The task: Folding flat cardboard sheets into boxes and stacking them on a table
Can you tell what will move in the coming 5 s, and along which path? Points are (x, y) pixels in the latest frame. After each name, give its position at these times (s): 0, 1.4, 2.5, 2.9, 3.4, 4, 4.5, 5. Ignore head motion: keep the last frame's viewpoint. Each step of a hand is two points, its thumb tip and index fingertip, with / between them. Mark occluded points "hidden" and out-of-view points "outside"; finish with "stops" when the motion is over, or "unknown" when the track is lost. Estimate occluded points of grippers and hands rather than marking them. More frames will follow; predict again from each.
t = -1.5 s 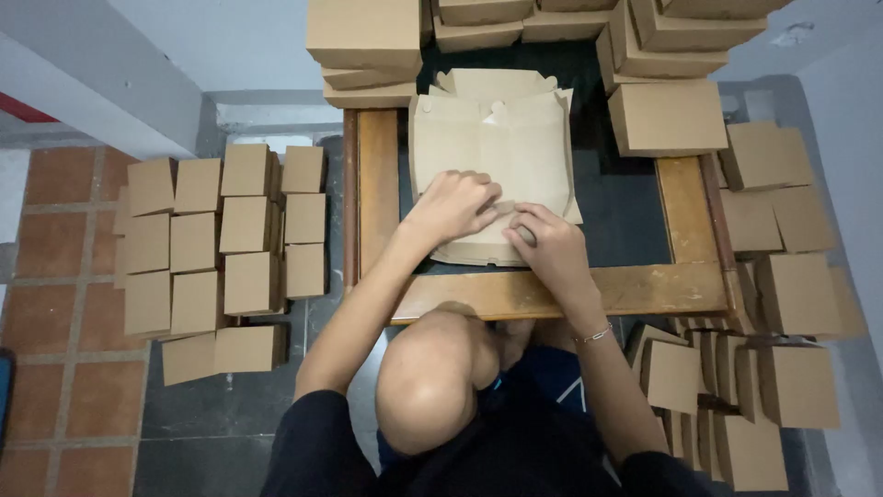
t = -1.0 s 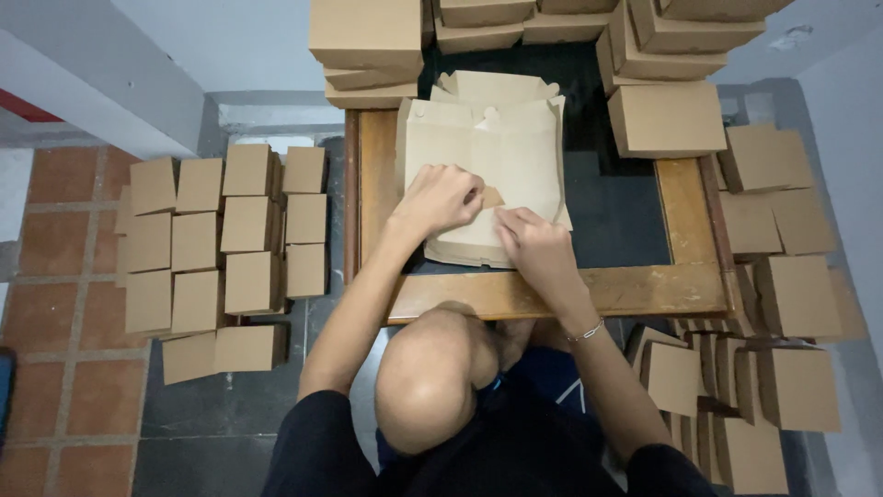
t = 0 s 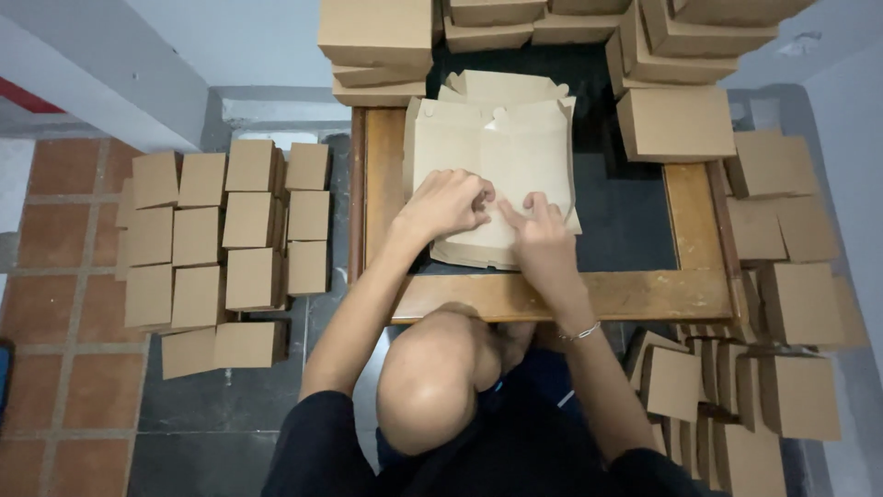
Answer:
flat die-cut cardboard box sheet: (490, 168) (494, 167) (461, 164) stops
left hand: (486, 218)/(477, 211) (490, 212)/(481, 205) (464, 210)/(455, 210) (487, 246)/(488, 200) (486, 234)/(489, 195) (485, 207)/(486, 183) (483, 190)/(476, 189) (489, 201)/(480, 199)
right hand: (526, 222)/(499, 202) (523, 224)/(512, 199) (498, 235)/(525, 201) (513, 241)/(519, 203) (516, 238)/(522, 202) (517, 238)/(523, 205) (515, 235)/(521, 203) (499, 234)/(509, 201)

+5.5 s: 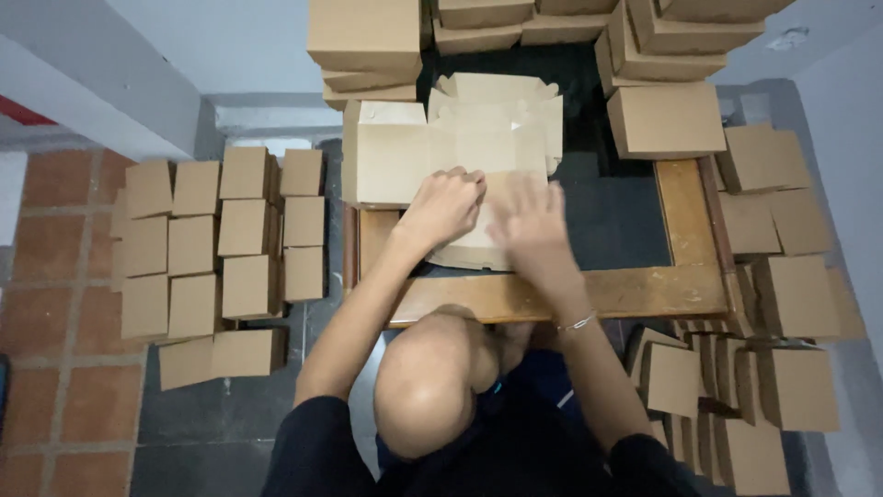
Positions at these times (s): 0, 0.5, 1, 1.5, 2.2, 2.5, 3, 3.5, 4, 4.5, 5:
flat die-cut cardboard box sheet: (450, 162) (449, 161) (451, 161) (452, 160) (448, 162) (443, 176) (439, 178) stops
left hand: (472, 203)/(472, 200) (470, 193)/(472, 198) (501, 220)/(501, 217) (487, 215)/(489, 215) (516, 208)/(519, 176) (498, 193)/(504, 181) (497, 186)/(498, 182) (497, 196)/(497, 196) (496, 203)/(495, 199) (516, 217)/(521, 199) (528, 222)/(532, 191)
right hand: (487, 225)/(490, 201) (467, 228)/(473, 209) (517, 227)/(519, 201) (519, 226)/(529, 198) (523, 220)/(529, 199) (522, 223)/(514, 211) (514, 203)/(511, 200) (517, 208)/(516, 204) (518, 228)/(495, 215) (525, 229)/(526, 195) (539, 218)/(547, 184)

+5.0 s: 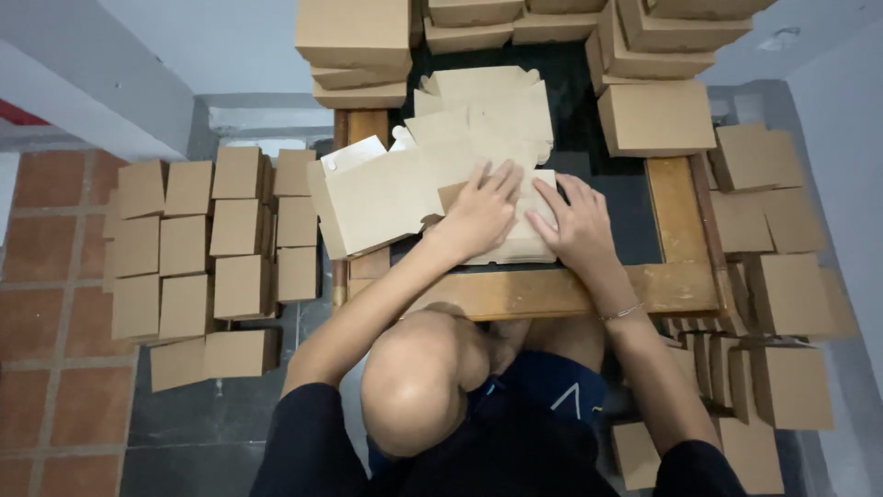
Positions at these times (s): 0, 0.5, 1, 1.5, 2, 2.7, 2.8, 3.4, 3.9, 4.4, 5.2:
flat die-cut cardboard box sheet: (426, 181) (413, 178) (407, 179) (528, 136) (564, 151) (540, 178) (540, 179) (536, 168) (535, 162) (531, 156) (522, 143)
left hand: (517, 220)/(521, 190) (512, 219)/(519, 186) (458, 204)/(458, 190) (604, 123)/(613, 123) (499, 105)/(477, 49) (472, 242)/(474, 159) (473, 235)/(471, 161) (460, 160)/(450, 165) (457, 168)/(453, 157) (469, 185)/(462, 147) (449, 183)/(445, 153)
right hand: (528, 217)/(536, 182) (530, 211)/(539, 181) (535, 205)/(547, 182) (517, 182)/(561, 122) (568, 108)/(552, 90) (473, 165)/(469, 145) (475, 166)/(469, 146) (468, 190)/(472, 164) (472, 196)/(466, 189) (474, 240)/(465, 172) (466, 218)/(469, 179)

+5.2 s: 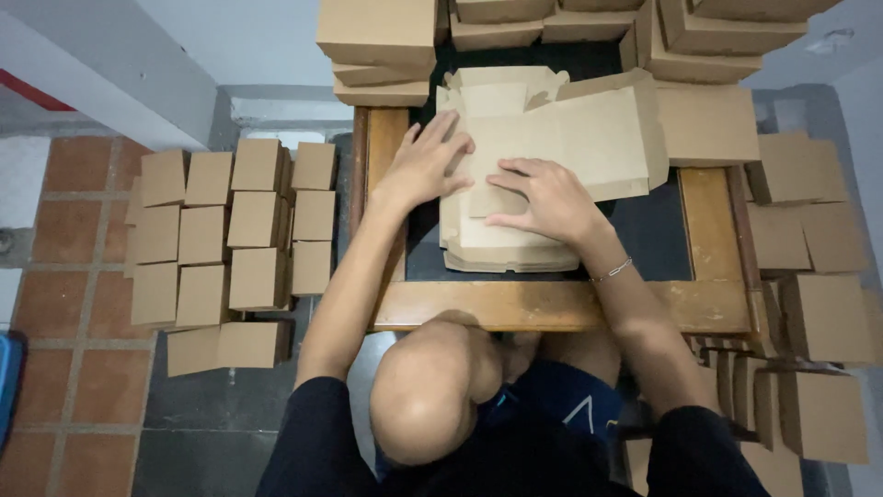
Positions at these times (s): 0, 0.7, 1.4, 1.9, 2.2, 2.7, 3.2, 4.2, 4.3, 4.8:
left hand: (470, 186)/(467, 156) (462, 184)/(457, 122) (486, 220)/(488, 179) (478, 170)/(477, 164) (479, 174)/(479, 177) (480, 161)/(474, 175) (479, 170)/(473, 183) (512, 204)/(514, 186) (495, 201)/(488, 195) (512, 209)/(510, 186)
right hand: (486, 224)/(491, 183) (490, 235)/(488, 192) (500, 219)/(500, 188) (512, 176)/(508, 158) (492, 203)/(492, 187) (492, 190)/(501, 182) (501, 198)/(511, 190) (521, 173)/(527, 180) (525, 168)/(532, 178) (521, 168)/(526, 173)

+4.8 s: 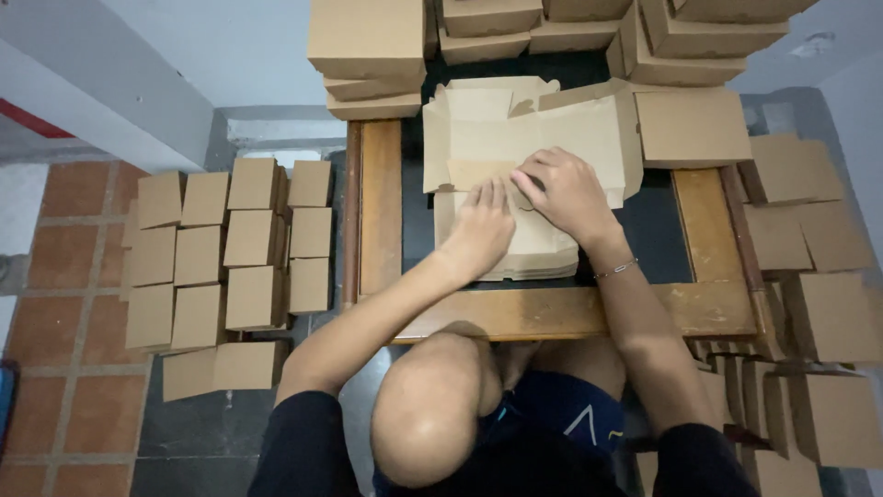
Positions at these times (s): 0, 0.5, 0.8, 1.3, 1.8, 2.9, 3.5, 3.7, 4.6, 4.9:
flat die-cut cardboard box sheet: (531, 148) (532, 146) (531, 147) (511, 166) (505, 174) (477, 171) stops
left hand: (506, 215)/(504, 193) (508, 201)/(493, 171) (509, 194)/(501, 157) (477, 196)/(477, 188) (484, 213)/(478, 213) (471, 205)/(468, 205) (470, 202)/(468, 206) (477, 215)/(478, 214) (487, 224)/(481, 213) (492, 224)/(484, 211)
right hand: (514, 174)/(519, 179) (517, 176)/(518, 177) (516, 177)/(517, 177) (506, 210)/(504, 197) (495, 243)/(502, 214) (495, 223)/(479, 219) (511, 214)/(481, 222) (526, 210)/(499, 222) (527, 191)/(509, 208) (528, 186)/(513, 205)

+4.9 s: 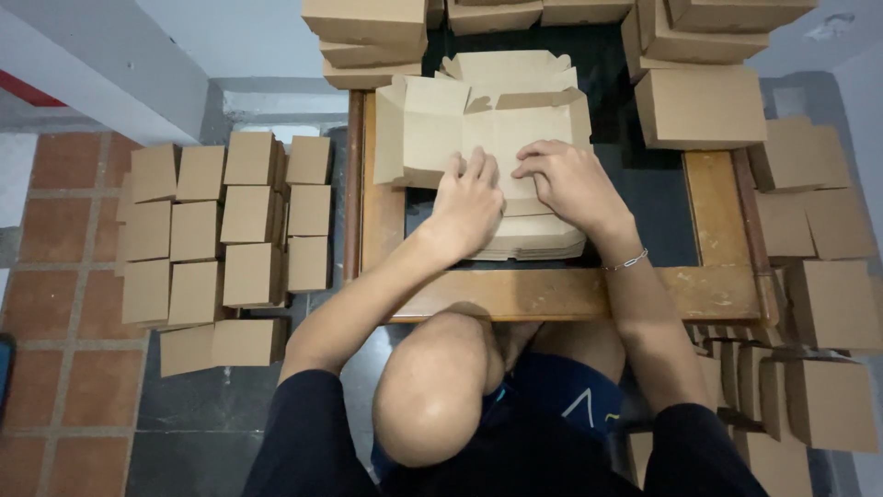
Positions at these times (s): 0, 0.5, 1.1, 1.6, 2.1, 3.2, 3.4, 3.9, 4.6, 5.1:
flat die-cut cardboard box sheet: (481, 144) (482, 145) (461, 155) (458, 152) stops
left hand: (498, 204)/(490, 191) (492, 203)/(497, 198) (467, 212)/(469, 194) (485, 227)/(474, 213) (484, 191)/(480, 188) (491, 234)/(499, 204) (479, 210)/(479, 203) (499, 218)/(504, 205) (500, 202)/(502, 205) (501, 206)/(499, 201)
right hand: (537, 166)/(520, 185) (543, 163)/(533, 166) (535, 160)/(529, 162) (515, 234)/(510, 180) (528, 189)/(521, 184) (519, 232)/(527, 215) (490, 232)/(497, 206) (524, 228)/(535, 212) (515, 231)/(517, 208) (525, 229)/(528, 204)

